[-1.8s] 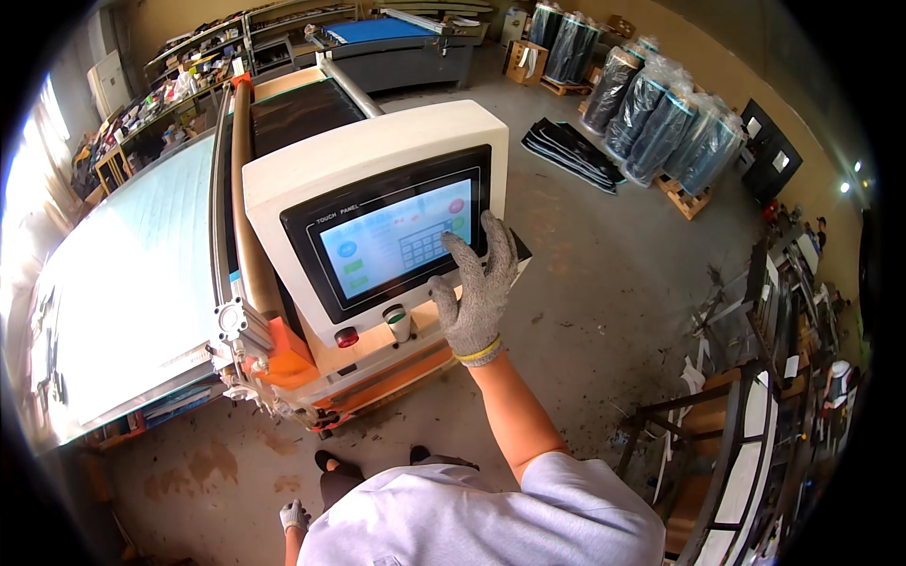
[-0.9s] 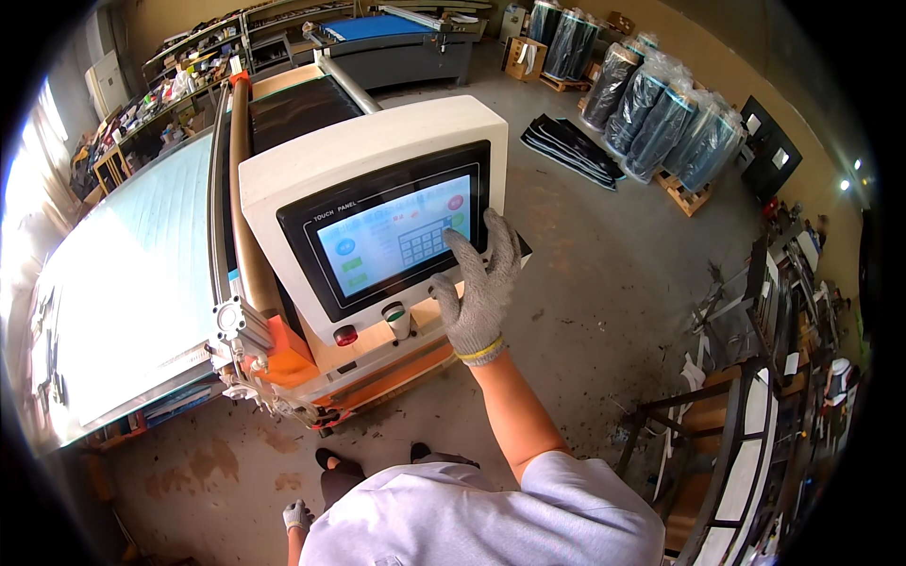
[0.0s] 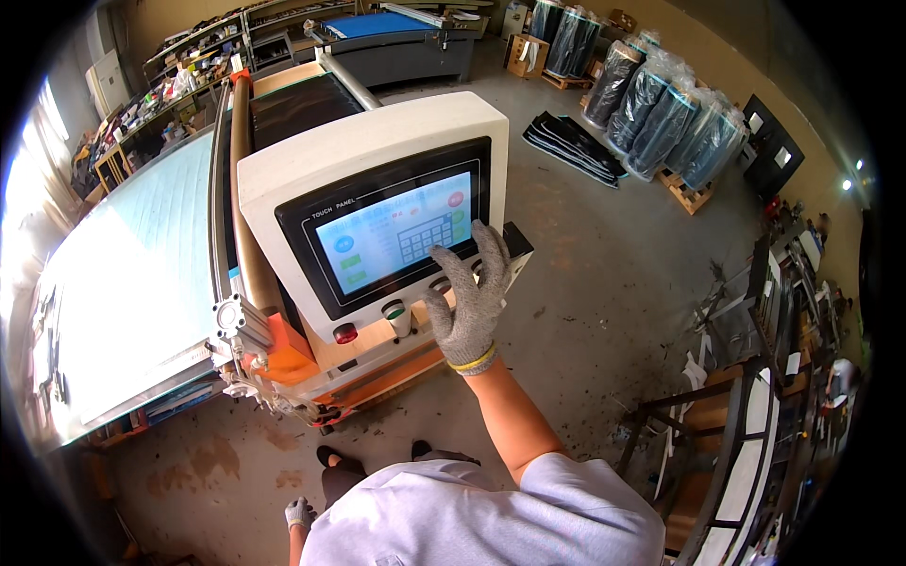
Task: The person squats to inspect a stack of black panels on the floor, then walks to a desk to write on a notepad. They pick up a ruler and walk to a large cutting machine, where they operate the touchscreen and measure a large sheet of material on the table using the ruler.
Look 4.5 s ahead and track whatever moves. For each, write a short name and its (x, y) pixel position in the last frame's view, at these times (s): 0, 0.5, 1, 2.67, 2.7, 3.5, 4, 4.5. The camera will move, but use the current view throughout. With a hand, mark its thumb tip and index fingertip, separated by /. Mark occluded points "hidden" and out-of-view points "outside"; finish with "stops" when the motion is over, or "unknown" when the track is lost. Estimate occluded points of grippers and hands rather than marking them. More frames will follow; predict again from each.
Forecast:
left hand: (300, 495)/(304, 499) (300, 495)/(304, 500) (300, 495)/(304, 500) (305, 496)/(310, 499) (306, 497)/(310, 500) (273, 555)/(279, 565) outside outside
right hand: (423, 288)/(438, 250) (414, 295)/(427, 256) (399, 304)/(412, 257) (384, 356)/(387, 329) (377, 369)/(379, 347) (290, 439)/(301, 436) (140, 467)/(140, 462) (90, 456)/(93, 453)

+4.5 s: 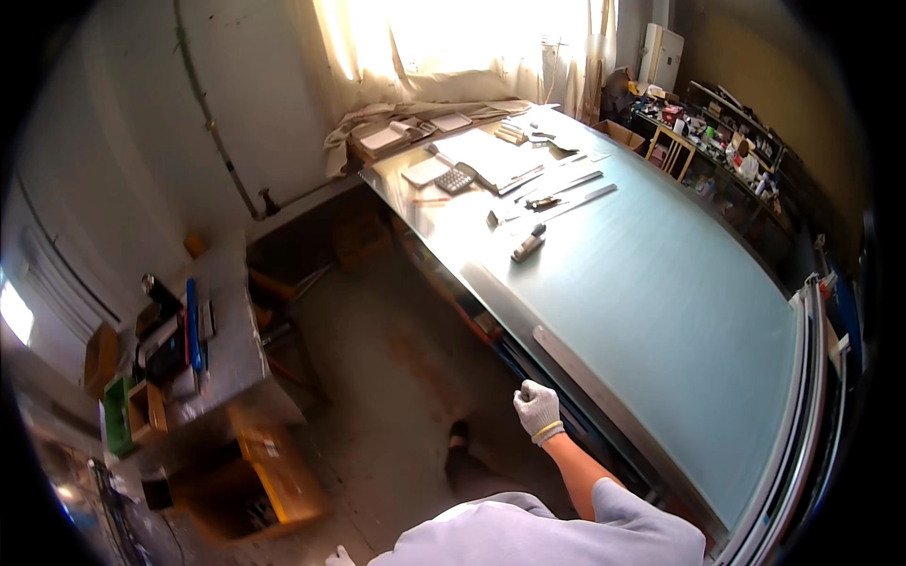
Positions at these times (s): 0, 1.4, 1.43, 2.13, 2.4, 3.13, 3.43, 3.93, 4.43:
left hand: (340, 545)/(342, 556) (378, 181)/(384, 169) stops
right hand: (515, 392)/(525, 399) (457, 263)/(473, 262) (457, 263)/(473, 261) (458, 259)/(471, 261) (457, 256)/(469, 258) (463, 257)/(474, 259) (460, 253)/(471, 254) (478, 409)/(478, 414) (426, 526)/(422, 528)

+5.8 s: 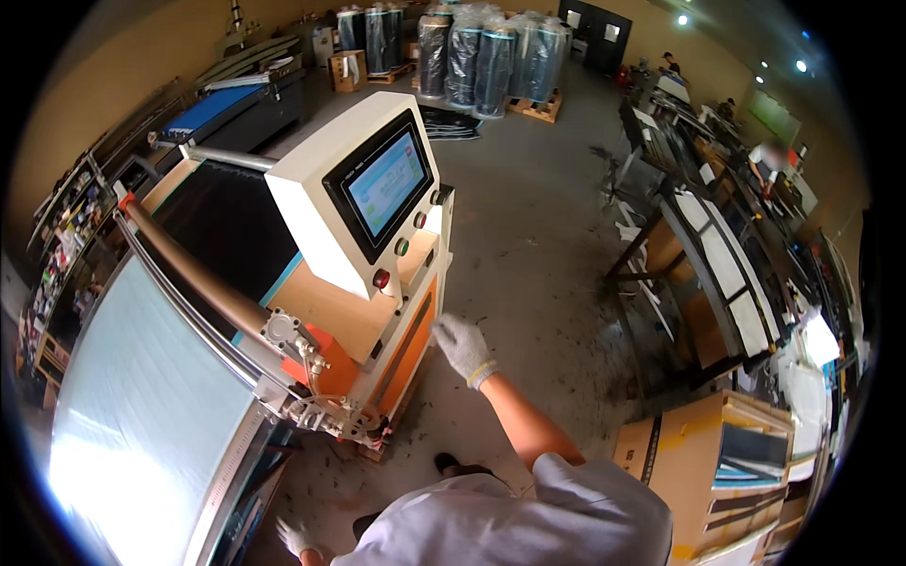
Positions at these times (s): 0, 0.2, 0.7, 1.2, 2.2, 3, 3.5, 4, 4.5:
long steel ruler: (222, 478) (222, 478) (222, 478) (222, 478) (222, 478) (222, 478) (222, 478) (225, 513) (245, 511)
left hand: (305, 518)/(279, 513) (346, 538)/(329, 536) (355, 539)/(345, 540) (362, 540)/(356, 542) (362, 539)/(362, 542) (341, 557)/(346, 556) outside (211, 546)/(190, 543) (221, 564)/(202, 553)
right hand: (438, 328)/(439, 325) (448, 267)/(446, 263) (430, 205)/(428, 200) (429, 192)/(427, 188) (426, 183)/(428, 160) (448, 349)/(455, 342) (397, 460)/(416, 464) (288, 483)/(293, 472) (264, 468)/(254, 444)

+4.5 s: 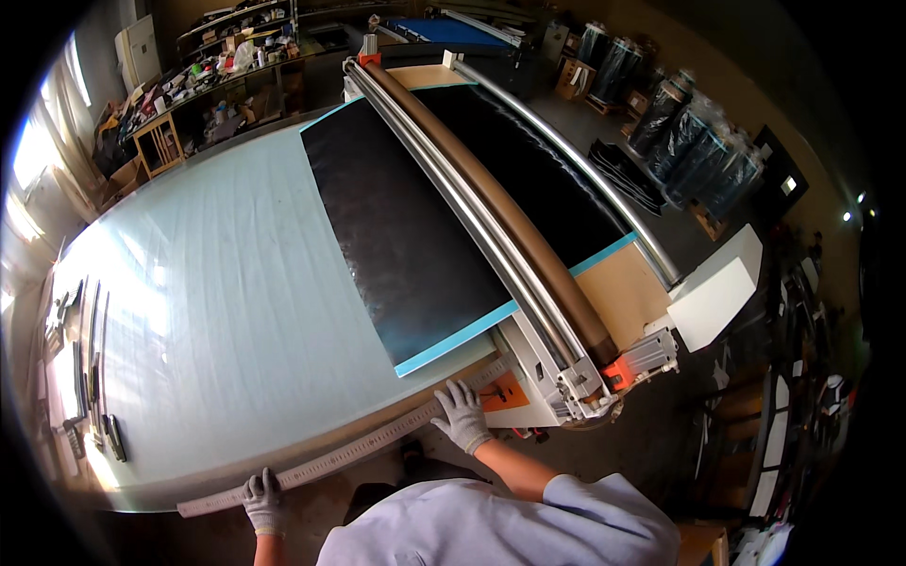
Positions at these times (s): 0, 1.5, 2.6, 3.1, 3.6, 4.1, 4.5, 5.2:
long steel ruler: (361, 447) (322, 445) (320, 446) (312, 449) (311, 452) (326, 444) (329, 442) (335, 449)
left hand: (277, 488)/(262, 469) (222, 474)/(222, 472) (220, 475)/(219, 470) (223, 475)/(221, 470) (226, 474)/(222, 470) (223, 475)/(221, 469) (220, 473)/(216, 467) (245, 482)/(244, 462)
right hand: (433, 418)/(439, 390) (401, 417)/(403, 393) (402, 419)/(403, 393) (403, 418)/(403, 394) (406, 415)/(404, 393) (404, 417)/(404, 392) (402, 417)/(403, 394) (395, 428)/(393, 408)

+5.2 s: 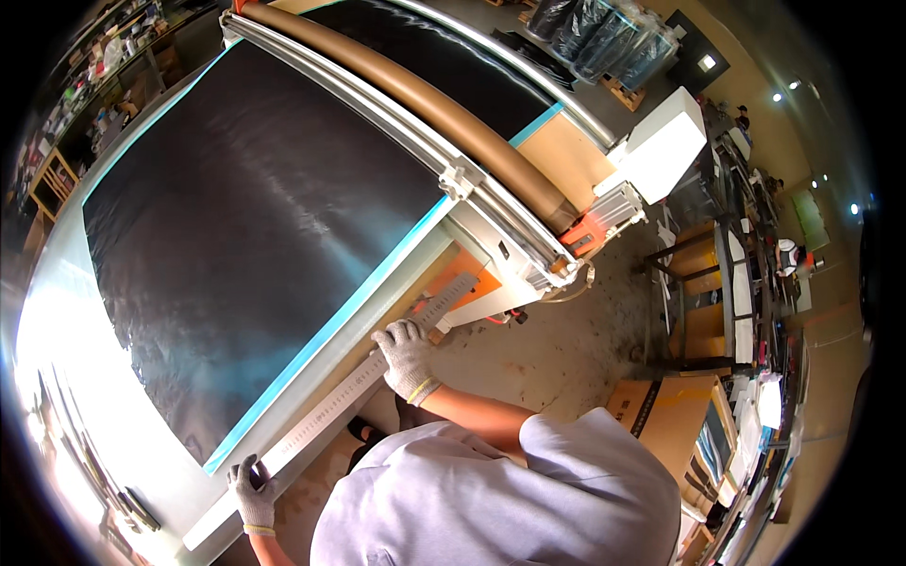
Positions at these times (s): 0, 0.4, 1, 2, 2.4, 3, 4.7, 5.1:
long steel ruler: (333, 403) (305, 329) (316, 287) (314, 287) (298, 306) (261, 359) (243, 471) (258, 460)
left hand: (266, 481)/(255, 461) (246, 441)/(231, 410) (257, 377)/(249, 347) (263, 374)/(252, 341) (268, 363)/(257, 336) (200, 461)/(182, 453) (241, 537)/(217, 536) outside
right hand: (383, 356)/(374, 335) (369, 290)/(382, 254) (396, 256)/(405, 233) (392, 252)/(402, 225) (396, 252)/(401, 227) (300, 320)/(291, 297) (289, 436)/(277, 421) (248, 503)/(253, 503)

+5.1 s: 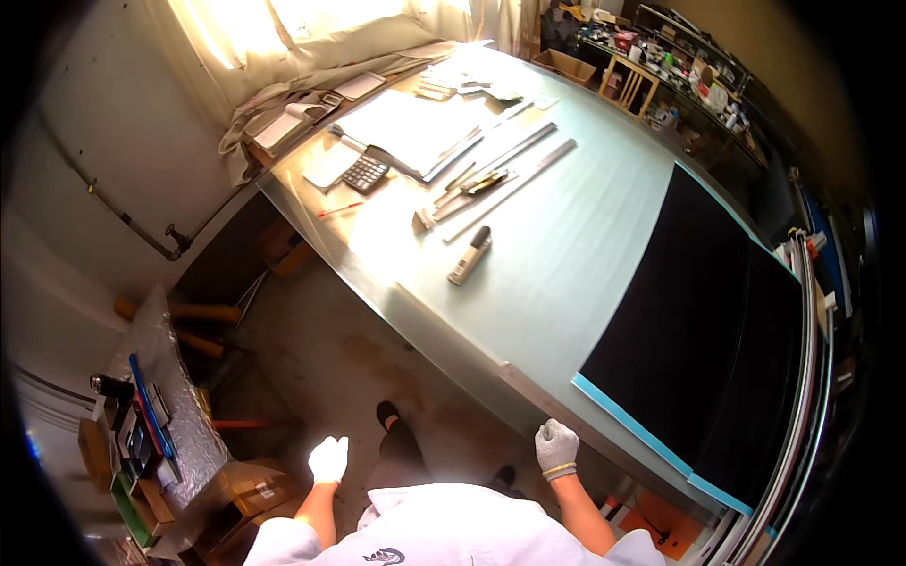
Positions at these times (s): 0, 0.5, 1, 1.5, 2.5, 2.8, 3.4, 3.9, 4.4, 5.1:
left hand: (346, 437)/(334, 447) (253, 365)/(249, 375) (243, 256)/(235, 271) (281, 194)/(279, 193) (441, 406)/(436, 390) (517, 468)/(514, 452) outside/(612, 565) (568, 532)/(555, 529) (623, 558)/(611, 558) outside
right hand: (544, 428)/(550, 436) (414, 309)/(422, 316) (378, 249)/(385, 256) (360, 301)/(361, 309) (380, 522)/(373, 524) (409, 557)/(406, 563) outside outside outside outside

